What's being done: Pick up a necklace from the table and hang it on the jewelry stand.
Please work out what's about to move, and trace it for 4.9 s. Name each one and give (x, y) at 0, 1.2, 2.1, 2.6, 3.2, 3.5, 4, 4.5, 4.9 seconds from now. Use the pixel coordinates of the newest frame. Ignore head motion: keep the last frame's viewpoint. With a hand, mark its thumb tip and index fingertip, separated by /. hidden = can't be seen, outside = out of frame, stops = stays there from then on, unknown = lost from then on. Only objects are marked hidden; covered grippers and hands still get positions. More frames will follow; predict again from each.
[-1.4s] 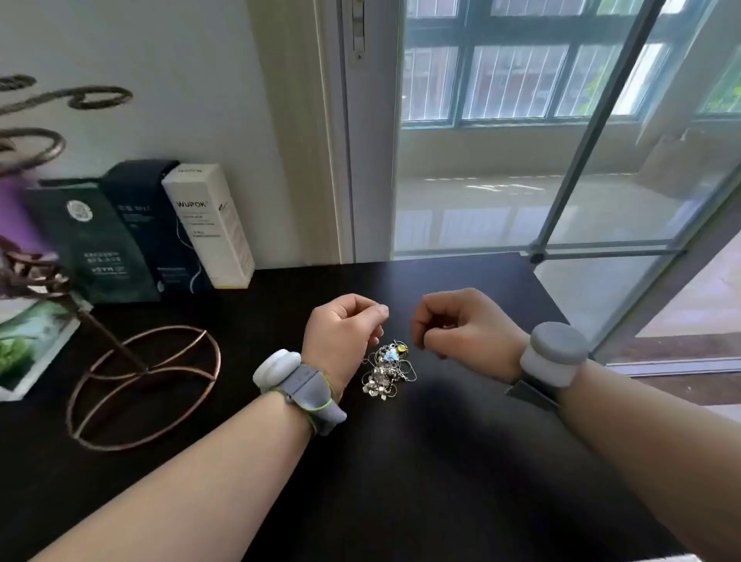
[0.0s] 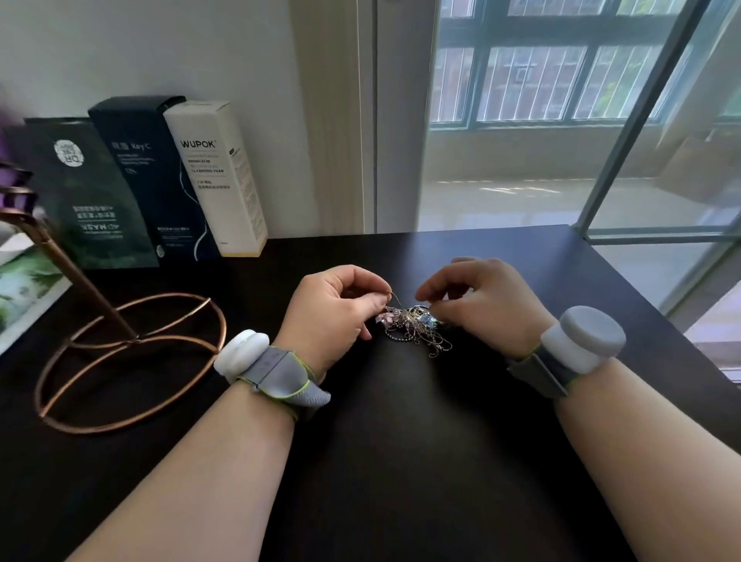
silver chain necklace with blue pendant: (417, 316) (428, 280) (432, 276) (421, 292) (404, 294) (433, 298) (408, 282) (441, 300) (360, 351)
left hand: (383, 297)/(389, 292) (416, 315)/(412, 300) (411, 290)/(412, 296) (389, 277)/(391, 285) (382, 288)/(392, 285) (400, 291)/(412, 281) (401, 262)/(408, 282) (369, 225)/(385, 245) (333, 238)/(346, 261)
right hand: (431, 307)/(413, 299) (439, 266)/(437, 264) (448, 259)/(439, 251) (443, 297)/(435, 268) (444, 294)/(439, 270) (436, 281)/(434, 256) (421, 287)/(414, 273) (417, 211)/(411, 219) (367, 123)/(363, 144)

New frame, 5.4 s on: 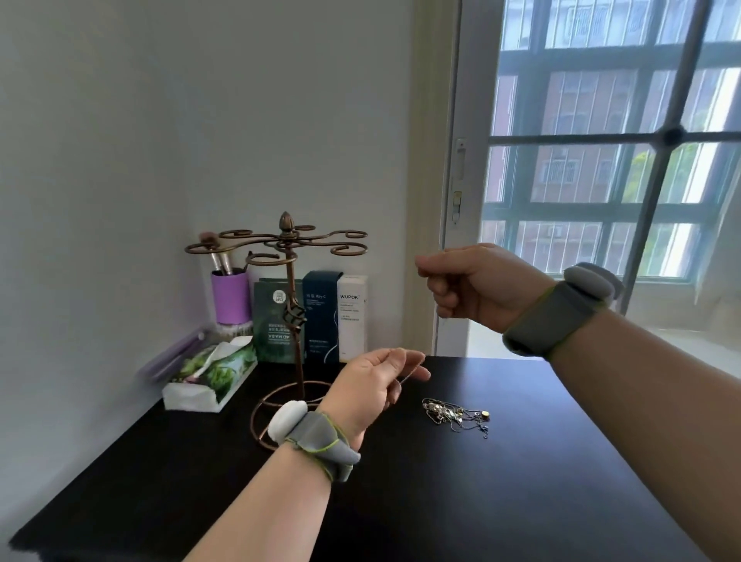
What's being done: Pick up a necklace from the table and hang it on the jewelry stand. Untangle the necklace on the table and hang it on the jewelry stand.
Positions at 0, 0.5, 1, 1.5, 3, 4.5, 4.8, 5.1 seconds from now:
silver chain necklace with blue pendant: (418, 353) (367, 326) (329, 308) (363, 309) (365, 321) (364, 332) stops
left hand: (400, 349)/(422, 358) (356, 335)/(379, 363) (333, 330)/(345, 360) (351, 347)/(359, 379) (376, 402)/(375, 427) (444, 404)/(445, 397) (453, 396)/(454, 394) (449, 379)/(450, 379)
right hand: (413, 264)/(423, 276) (351, 236)/(351, 235) (321, 217)/(322, 216) (351, 225)/(348, 223) (430, 363)/(426, 358) (454, 397)/(455, 401) (453, 390)/(452, 392) (457, 386)/(452, 380)

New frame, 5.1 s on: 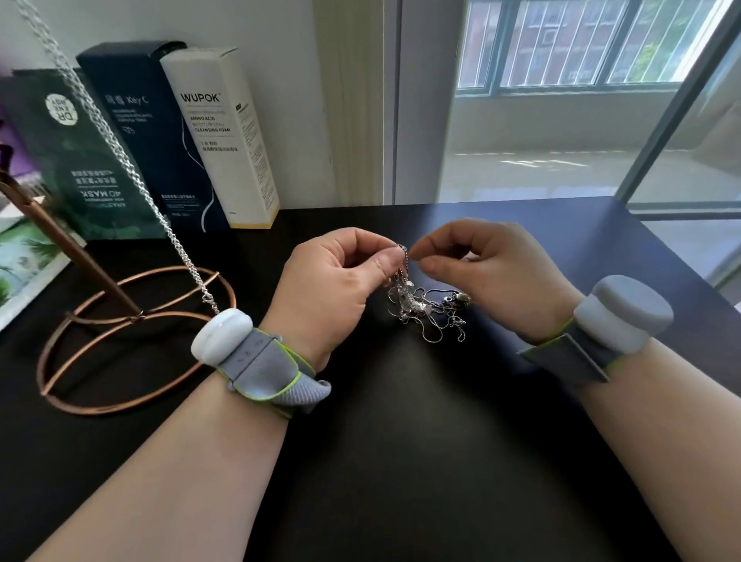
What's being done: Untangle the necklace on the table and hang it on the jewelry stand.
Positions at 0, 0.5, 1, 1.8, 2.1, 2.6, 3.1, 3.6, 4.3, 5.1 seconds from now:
tangled necklaces with yellow pendant and silver discs: (423, 301) (417, 300) (413, 302) (413, 314) (423, 312) (430, 323) (428, 329) (424, 326) (424, 337) (425, 338)
left hand: (403, 252)/(405, 253) (392, 233)/(397, 231) (386, 234)/(397, 235) (398, 285)/(396, 270) (422, 313)/(423, 293) (412, 314)/(421, 306) (397, 303)/(414, 293) (389, 294)/(406, 289) (406, 298)/(398, 285) (413, 305)/(404, 286)
right hand: (418, 262)/(408, 254) (431, 276)/(417, 257) (408, 277)/(404, 252) (457, 306)/(442, 298) (455, 299)/(438, 285) (473, 353)/(456, 345) (430, 318)/(426, 313) (417, 308)/(420, 304) (410, 292)/(411, 291) (421, 292)/(423, 300)

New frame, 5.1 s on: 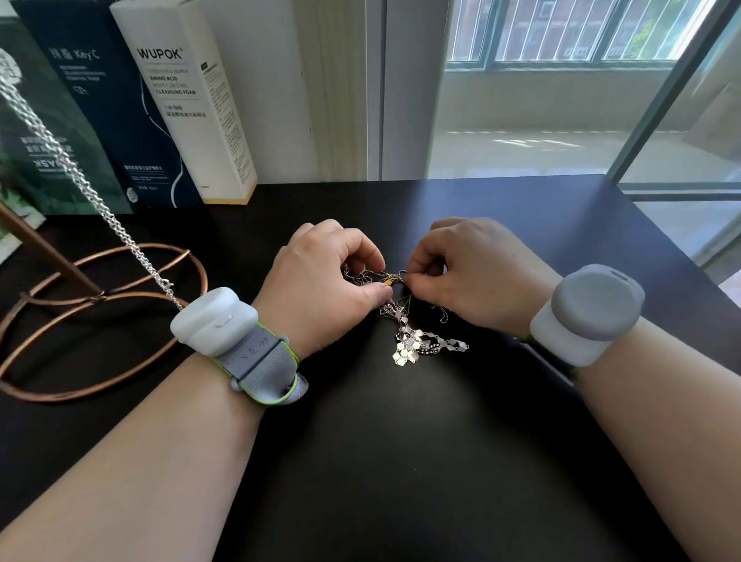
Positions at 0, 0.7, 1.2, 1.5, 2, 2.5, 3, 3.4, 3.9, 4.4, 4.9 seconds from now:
tangled necklaces with yellow pendant and silver discs: (406, 319) (409, 317) (412, 311) (411, 307) (409, 305) (404, 310) (407, 302) stops
left hand: (395, 285)/(385, 265) (389, 267)/(387, 269) (383, 266)/(383, 268) (370, 272)/(380, 274) (374, 267)/(383, 264) (376, 268)/(384, 252) (375, 260)/(382, 247) (370, 256)/(377, 249) (362, 255)/(366, 251) (362, 270)/(379, 265) (331, 262)/(357, 266)
right hand: (403, 272)/(405, 280) (421, 271)/(426, 276) (445, 233)/(447, 239) (458, 222)/(462, 225) (443, 240)/(436, 244) (387, 264)/(379, 260) (408, 229)/(408, 238) (440, 210)/(438, 219) (463, 196)/(462, 205) (477, 178)/(477, 183) (492, 193)/(492, 191)

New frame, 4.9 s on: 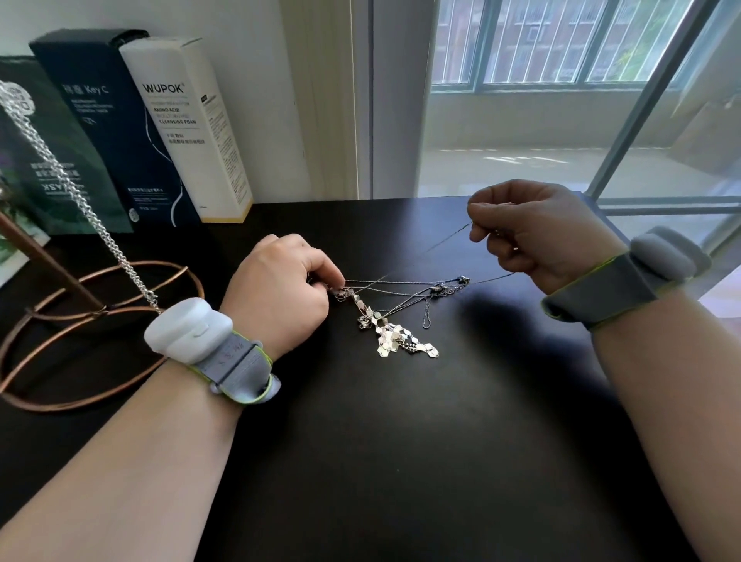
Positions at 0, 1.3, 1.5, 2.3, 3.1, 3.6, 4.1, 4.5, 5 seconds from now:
tangled necklaces with yellow pendant and silver discs: (396, 308) (382, 327) (376, 332) (365, 335) (365, 333) (366, 331) (369, 330) (363, 331) (367, 326)
left hand: (322, 276)/(347, 280) (337, 330)/(359, 352) (349, 316)/(370, 324) (356, 316)/(353, 314) (348, 310)/(353, 308) (377, 337)/(364, 319) (374, 342)/(360, 326) (371, 342)/(356, 327) (366, 340)/(352, 323)
right hand: (471, 210)/(470, 209) (462, 236)/(459, 220) (448, 256)/(444, 247) (378, 323)/(375, 321) (374, 318)/(371, 318) (369, 336)/(370, 326) (381, 312)/(390, 316) (368, 323)/(366, 322) (379, 289)/(383, 295)

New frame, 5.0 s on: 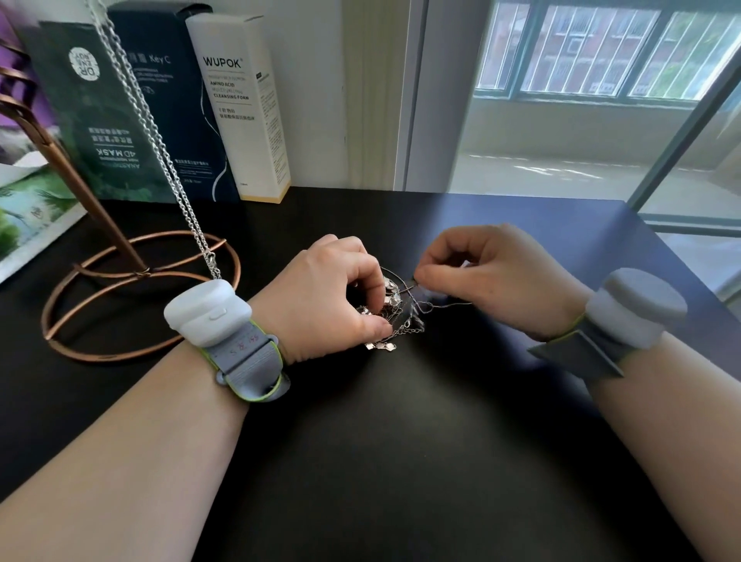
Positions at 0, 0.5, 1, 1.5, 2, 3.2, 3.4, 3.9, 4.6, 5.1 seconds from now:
tangled necklaces with yellow pendant and silver discs: (399, 312) (395, 305) (402, 306) (411, 301) (414, 302) (407, 304) (405, 301) (395, 299) (398, 296) (390, 299)
left hand: (397, 326)/(385, 307) (395, 331)/(383, 310) (407, 329)/(402, 308) (413, 321)/(393, 315) (422, 312)/(417, 302) (410, 312)/(410, 300) (406, 309)/(399, 306) (390, 308)/(384, 309) (400, 304)/(393, 293) (394, 301)/(388, 300)
right hand: (414, 276)/(418, 282) (429, 252)/(430, 259) (450, 219)/(451, 228) (489, 196)/(489, 201) (465, 232)/(466, 243) (453, 299)/(454, 290) (448, 298)/(452, 299) (491, 277)/(493, 281) (462, 273)/(460, 269) (437, 286)/(444, 292)

